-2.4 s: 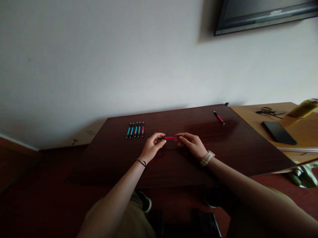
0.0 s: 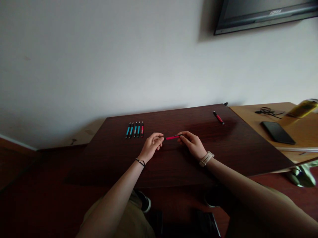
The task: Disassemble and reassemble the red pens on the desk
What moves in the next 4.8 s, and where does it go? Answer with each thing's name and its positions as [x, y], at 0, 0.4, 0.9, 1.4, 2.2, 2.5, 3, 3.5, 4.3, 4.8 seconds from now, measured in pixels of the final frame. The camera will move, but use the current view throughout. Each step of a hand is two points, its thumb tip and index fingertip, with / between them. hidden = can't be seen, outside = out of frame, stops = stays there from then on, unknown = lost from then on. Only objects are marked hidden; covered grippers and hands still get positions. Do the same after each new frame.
red pen barrel: [172, 138] [173, 138] [174, 136] [177, 137] [181, 134] [183, 132] [186, 129] stops
black pen grip with tip: [163, 139] [163, 139] [161, 138] [168, 142] stops
left hand: [163, 138]/[163, 139] [161, 136]/[162, 146] [158, 134]/[158, 145] [167, 143]/[167, 145] stops
right hand: [181, 136]/[178, 135] [181, 136]/[178, 135] [182, 135]/[180, 134] [185, 133]/[182, 131] [184, 131]/[181, 129] [188, 128]/[184, 127] [191, 125]/[188, 125] [190, 126]/[187, 126] [192, 125]/[188, 125] [193, 124]/[190, 125]

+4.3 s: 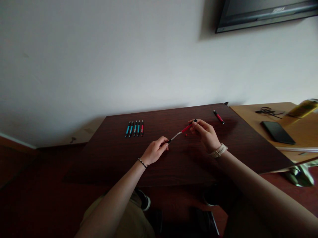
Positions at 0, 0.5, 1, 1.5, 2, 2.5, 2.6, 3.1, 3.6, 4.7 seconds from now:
red pen barrel: [188, 128] [189, 126] [193, 123] [193, 129] [190, 125] [185, 134] [183, 135] [185, 137] stops
right hand: [193, 123]/[190, 123] [194, 122]/[191, 123] [199, 119]/[196, 119] [193, 124]/[196, 120] [189, 128]/[189, 124] [185, 136]/[185, 135] [184, 138]/[184, 136] [180, 139]/[185, 137] [185, 143]/[187, 137] [184, 141]/[183, 135]

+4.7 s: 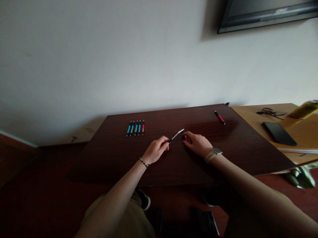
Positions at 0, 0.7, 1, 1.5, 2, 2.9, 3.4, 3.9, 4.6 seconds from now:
small white pen plunger: [183, 130] [182, 131] [182, 131] [182, 131] [182, 131] [182, 132] [180, 136] stops
right hand: [184, 142]/[183, 136] [184, 131]/[183, 131] [184, 131]/[183, 131] [184, 131]/[184, 131] [184, 131]/[183, 131] [184, 132]/[183, 133] [180, 137]/[179, 136] [183, 130]/[180, 129] [183, 129]/[182, 129]

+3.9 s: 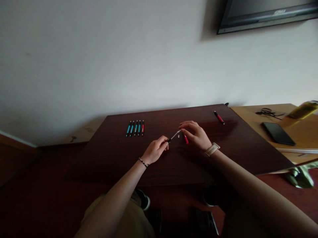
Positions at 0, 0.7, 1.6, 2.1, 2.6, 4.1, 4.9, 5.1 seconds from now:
small white click cam: [179, 132] [180, 129] [176, 136] stops
right hand: [182, 130]/[180, 129] [183, 128]/[181, 129] [176, 138]/[176, 136] [187, 138]/[184, 129] [184, 143]/[179, 129] [186, 136]/[181, 127] [184, 128]/[184, 129] [186, 127]/[186, 128]

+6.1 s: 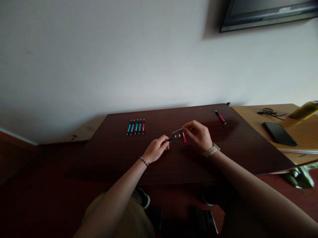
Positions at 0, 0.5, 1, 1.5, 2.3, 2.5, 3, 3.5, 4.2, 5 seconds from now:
thin ink refill: [178, 130] [170, 138] [171, 137] stops
right hand: [185, 129]/[184, 130] [174, 146]/[175, 147] [174, 146]/[176, 148] [176, 148]/[176, 150] [180, 143]/[177, 143] [179, 140]/[176, 137] [175, 147]/[171, 143] [176, 144]/[172, 144] [176, 145]/[172, 144] [174, 145]/[175, 147]

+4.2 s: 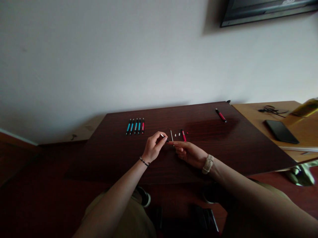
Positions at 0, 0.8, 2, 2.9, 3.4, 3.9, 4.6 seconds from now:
black pen grip with tip: [166, 139] [168, 141] [173, 144] [174, 143] [174, 143] [177, 139] [172, 145]
left hand: [167, 138]/[167, 139] [167, 139]/[168, 140] [165, 139]/[167, 141] [169, 136]/[168, 137] [166, 135]/[165, 137] [167, 134]/[164, 137] [171, 149]/[173, 148]
right hand: [174, 144]/[171, 144] [172, 145]/[174, 147] [173, 144]/[174, 147] [173, 143]/[174, 146] [173, 143]/[174, 146] [177, 139]/[178, 143] [172, 143]/[175, 150]

